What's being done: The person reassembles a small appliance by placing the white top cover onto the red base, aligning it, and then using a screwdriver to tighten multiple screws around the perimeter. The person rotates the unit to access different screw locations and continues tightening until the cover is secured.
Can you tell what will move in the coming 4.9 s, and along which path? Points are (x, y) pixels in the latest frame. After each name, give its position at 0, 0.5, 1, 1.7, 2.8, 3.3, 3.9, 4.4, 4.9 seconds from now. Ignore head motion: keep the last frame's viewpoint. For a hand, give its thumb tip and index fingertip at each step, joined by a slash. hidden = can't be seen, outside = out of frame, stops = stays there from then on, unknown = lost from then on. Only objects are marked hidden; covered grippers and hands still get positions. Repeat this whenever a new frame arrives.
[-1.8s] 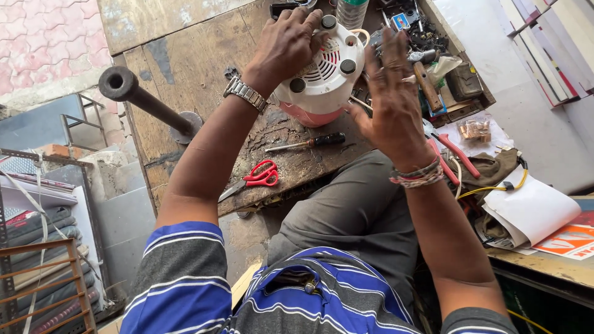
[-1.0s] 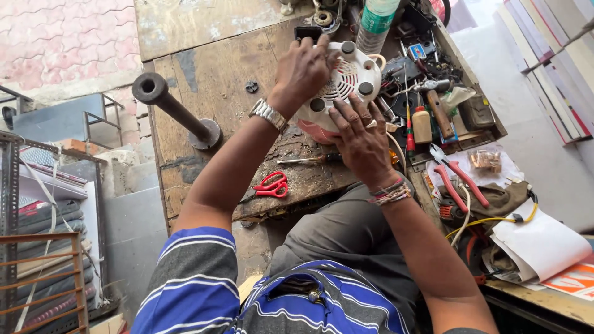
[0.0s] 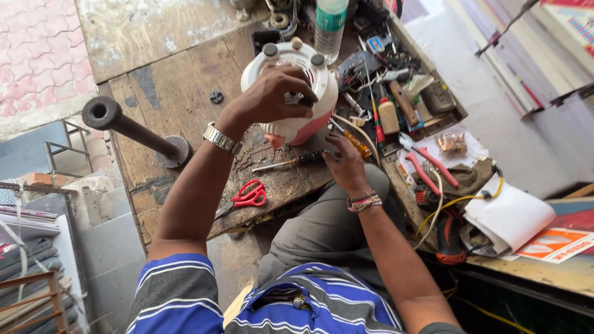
orange-handled screwdriver: (353, 140) (353, 140) (343, 135) (355, 59) (320, 38) (317, 39) (332, 32) (343, 37) (330, 37)
left hand: (311, 115)/(313, 101) (317, 104)/(318, 94) (319, 98)/(320, 91) (317, 95)/(319, 88) (309, 102)/(316, 89) (310, 105)/(315, 97) (307, 104)/(314, 96) stops
right hand: (321, 150)/(323, 131) (320, 153)/(321, 141) (352, 150)/(358, 134) (388, 58)/(417, 7) (306, 56)/outside (299, 46)/outside (298, 44)/outside (308, 50)/(285, 7) (294, 42)/outside

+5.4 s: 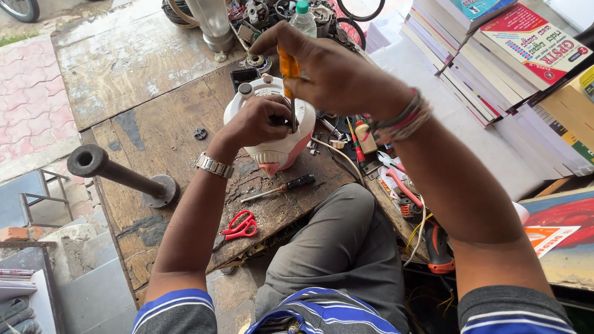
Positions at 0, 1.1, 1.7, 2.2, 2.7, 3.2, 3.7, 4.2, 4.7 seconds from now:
orange-handled screwdriver: (291, 82) (289, 82) (290, 85) (294, 84) (288, 85) (294, 86) (293, 86) (287, 84) (307, 70)
left hand: (286, 131)/(291, 122) (287, 132)/(292, 121) (286, 133)/(293, 124) (286, 133)/(291, 123) (286, 133)/(291, 124) (287, 134)/(292, 125) (287, 132)/(294, 123) (285, 133)/(289, 123) (263, 137)/(277, 120)
right hand: (276, 84)/(260, 49) (273, 93)/(256, 49) (280, 88)/(259, 53) (273, 81)/(264, 37) (273, 87)/(262, 48) (286, 88)/(264, 52) (289, 86)/(262, 45) (265, 91)/(263, 41) (297, 68)/(298, 24)

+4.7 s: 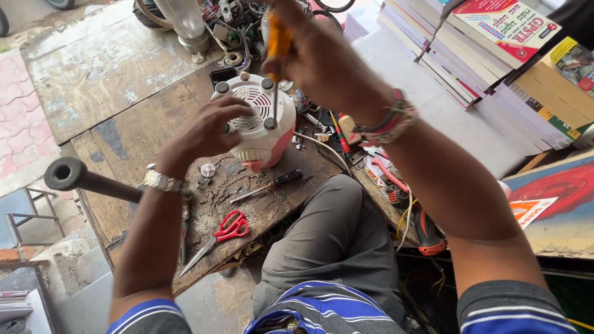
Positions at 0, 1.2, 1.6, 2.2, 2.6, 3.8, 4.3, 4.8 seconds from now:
orange-handled screwdriver: (277, 63) (311, 63) (300, 70) (267, 76) (273, 74) (269, 76) (270, 73) (255, 83)
left hand: (244, 134)/(257, 116) (277, 123)/(272, 117) (276, 117)/(264, 121) (274, 121)/(273, 117) (273, 122)/(273, 117) (274, 121)/(273, 117) stops
right hand: (267, 61)/(261, 16) (319, 57)/(327, 40) (298, 63)/(303, 28) (253, 85)/(246, 32) (255, 78)/(248, 23) (251, 80)/(236, 34) (262, 71)/(239, 26) (250, 81)/(221, 44)

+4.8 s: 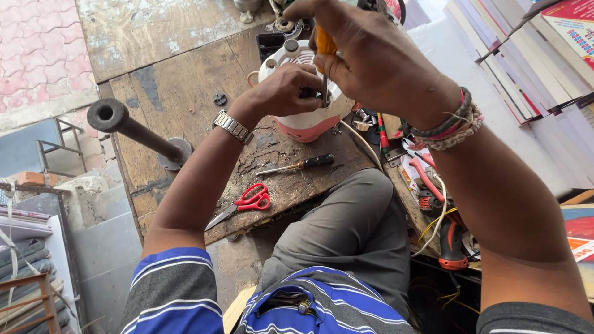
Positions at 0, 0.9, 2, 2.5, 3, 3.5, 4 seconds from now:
orange-handled screwdriver: (325, 59) (341, 53) (333, 54) (339, 52) stops
right hand: (317, 55)/(301, 10) (326, 49)/outside (319, 57)/(313, 9) (318, 55)/outside (328, 54)/(317, 12) (326, 57)/(330, 1) (322, 56)/(319, 11)

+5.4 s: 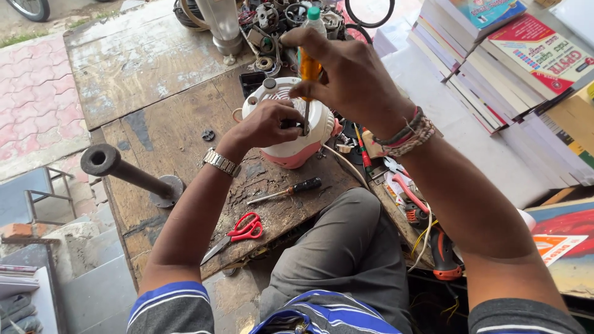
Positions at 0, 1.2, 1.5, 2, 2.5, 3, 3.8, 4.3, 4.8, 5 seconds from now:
orange-handled screwdriver: (309, 85) (302, 92) (300, 90) (301, 78) (371, 71) (360, 76) (340, 89) (305, 92) (318, 90) (314, 94)
left hand: (297, 133)/(304, 124) (298, 132)/(303, 122) (299, 130)/(301, 125) (299, 132)/(305, 119) (275, 154)/(271, 115) (305, 141)/(305, 129) (307, 129)/(302, 128) (301, 142)/(302, 132) (298, 159)/(306, 125) (291, 166)/(299, 120)
right hand: (294, 94)/(288, 45) (300, 89)/(273, 54) (291, 82)/(280, 49) (288, 74)/(289, 18) (377, 57)/(391, 37) (368, 67)/(380, 51) (334, 81)/(351, 33) (298, 97)/(281, 52) (303, 97)/(306, 50) (306, 101)/(299, 65)

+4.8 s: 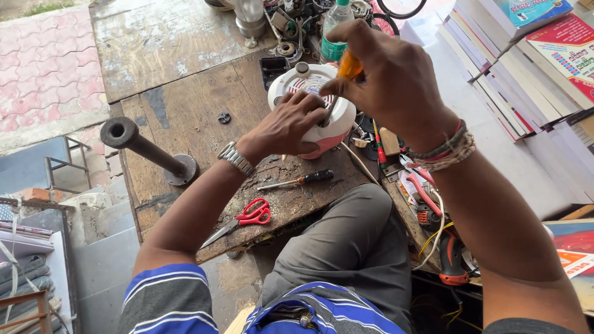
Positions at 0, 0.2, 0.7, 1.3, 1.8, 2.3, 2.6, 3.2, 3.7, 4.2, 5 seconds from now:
orange-handled screwdriver: (344, 79) (341, 83) (340, 80) (335, 80) (336, 79) (336, 80) (333, 80) (339, 79) (336, 81) (336, 81) (330, 80)
right hand: (328, 85)/(336, 36) (331, 89)/(328, 50) (325, 86)/(330, 31) (322, 96)/(319, 48) (322, 88)/(313, 45) (318, 93)/(317, 46) (315, 91)/(308, 47) (322, 88)/(324, 46) (318, 88)/(309, 42) (315, 90)/(320, 46) (319, 82)/(304, 41)

